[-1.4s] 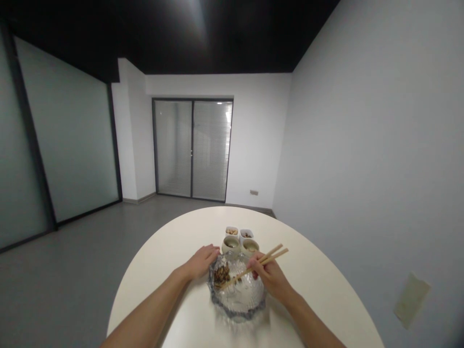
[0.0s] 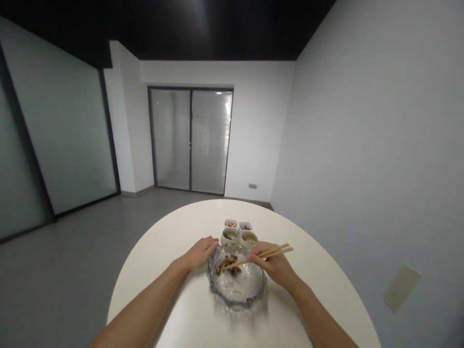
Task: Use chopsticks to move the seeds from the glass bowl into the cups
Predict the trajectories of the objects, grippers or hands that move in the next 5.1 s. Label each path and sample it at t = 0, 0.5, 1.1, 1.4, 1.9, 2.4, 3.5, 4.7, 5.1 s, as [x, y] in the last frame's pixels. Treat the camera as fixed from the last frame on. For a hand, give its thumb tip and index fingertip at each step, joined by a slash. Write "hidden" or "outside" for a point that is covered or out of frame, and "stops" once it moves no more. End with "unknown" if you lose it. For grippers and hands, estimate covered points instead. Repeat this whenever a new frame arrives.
pair of wooden chopsticks: [257, 257] [264, 254] [268, 250] [268, 251] [268, 249] [267, 251] [281, 237] [269, 248] [269, 248]
right hand: [246, 254]/[250, 264] [254, 251]/[258, 258] [256, 247]/[257, 250] [254, 248]/[254, 250] [259, 245]/[260, 248] [255, 248]/[255, 250] [271, 231]/[268, 232] [262, 240]/[265, 247] [261, 243]/[262, 248]

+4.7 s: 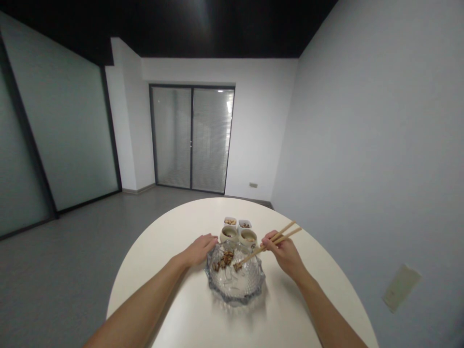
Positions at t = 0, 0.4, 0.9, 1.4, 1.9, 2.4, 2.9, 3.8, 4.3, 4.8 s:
pair of wooden chopsticks: [268, 246] [267, 246] [268, 245] [282, 235] [274, 233] [271, 235] [263, 240] [258, 246] [266, 241] [260, 247]
right hand: [261, 237]/[263, 244] [259, 240]/[261, 245] [260, 240]/[261, 244] [272, 227]/[270, 228] [265, 225]/[263, 227] [265, 227]/[265, 232] [257, 235]/[258, 239] [248, 243]/[248, 246] [255, 237]/[254, 239] [249, 243]/[249, 245]

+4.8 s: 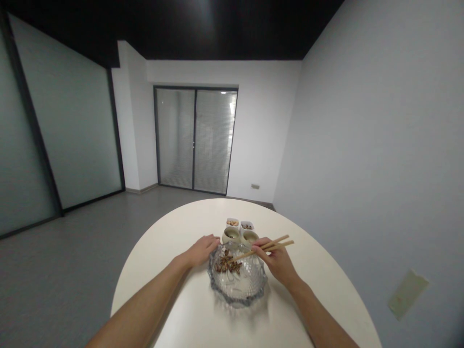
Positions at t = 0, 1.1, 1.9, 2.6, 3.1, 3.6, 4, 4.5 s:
pair of wooden chopsticks: [263, 249] [266, 254] [279, 238] [276, 243] [262, 254] [265, 254] [279, 244] [279, 237]
right hand: [252, 245]/[251, 247] [262, 239]/[262, 257] [278, 227]/[271, 237] [283, 231]/[272, 243] [260, 243]/[259, 260] [262, 241]/[257, 258] [281, 232]/[270, 242] [279, 227]/[271, 234]

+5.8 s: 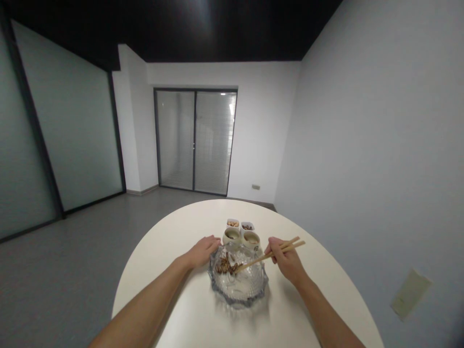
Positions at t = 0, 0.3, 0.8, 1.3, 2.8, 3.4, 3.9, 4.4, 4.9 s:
pair of wooden chopsticks: [269, 255] [263, 253] [260, 255] [260, 255] [284, 237] [278, 236] [271, 246] [262, 251] [265, 251]
right hand: [269, 238]/[265, 256] [265, 239]/[259, 254] [255, 246]/[259, 260] [257, 244]/[260, 260] [283, 228]/[277, 236] [275, 228]/[270, 234] [275, 235]/[267, 246] [259, 242]/[257, 255] [262, 240]/[260, 254]

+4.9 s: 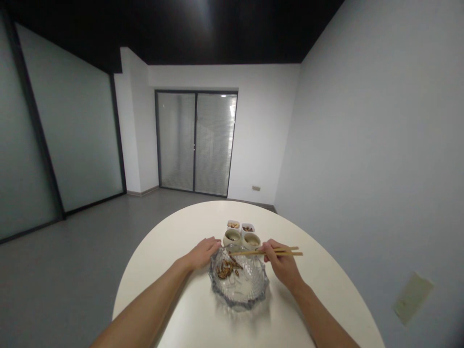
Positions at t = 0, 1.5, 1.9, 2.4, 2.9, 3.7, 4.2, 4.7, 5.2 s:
pair of wooden chopsticks: [265, 252] [283, 239] [271, 252] [260, 256] [260, 256] [259, 257] [276, 245] [278, 240] [279, 239]
right hand: [263, 241]/[260, 256] [282, 231]/[276, 238] [275, 238]/[267, 253] [258, 245]/[255, 258] [258, 247]/[258, 261] [253, 249]/[258, 267] [273, 237]/[265, 245] [273, 232]/[267, 239] [276, 231]/[269, 237]

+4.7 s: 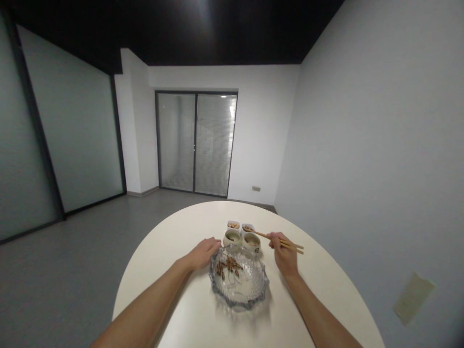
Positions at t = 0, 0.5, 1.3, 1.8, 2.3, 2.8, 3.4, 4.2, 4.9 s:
pair of wooden chopsticks: [277, 240] [279, 240] [261, 254] [263, 253] [263, 254] [282, 241] [280, 238] [273, 247] [260, 253]
right hand: [273, 232]/[266, 239] [275, 232]/[268, 237] [258, 244]/[256, 256] [260, 243]/[255, 256] [259, 244]/[255, 258] [282, 233]/[272, 240] [279, 230]/[271, 237] [274, 235]/[266, 247] [257, 243]/[255, 258]

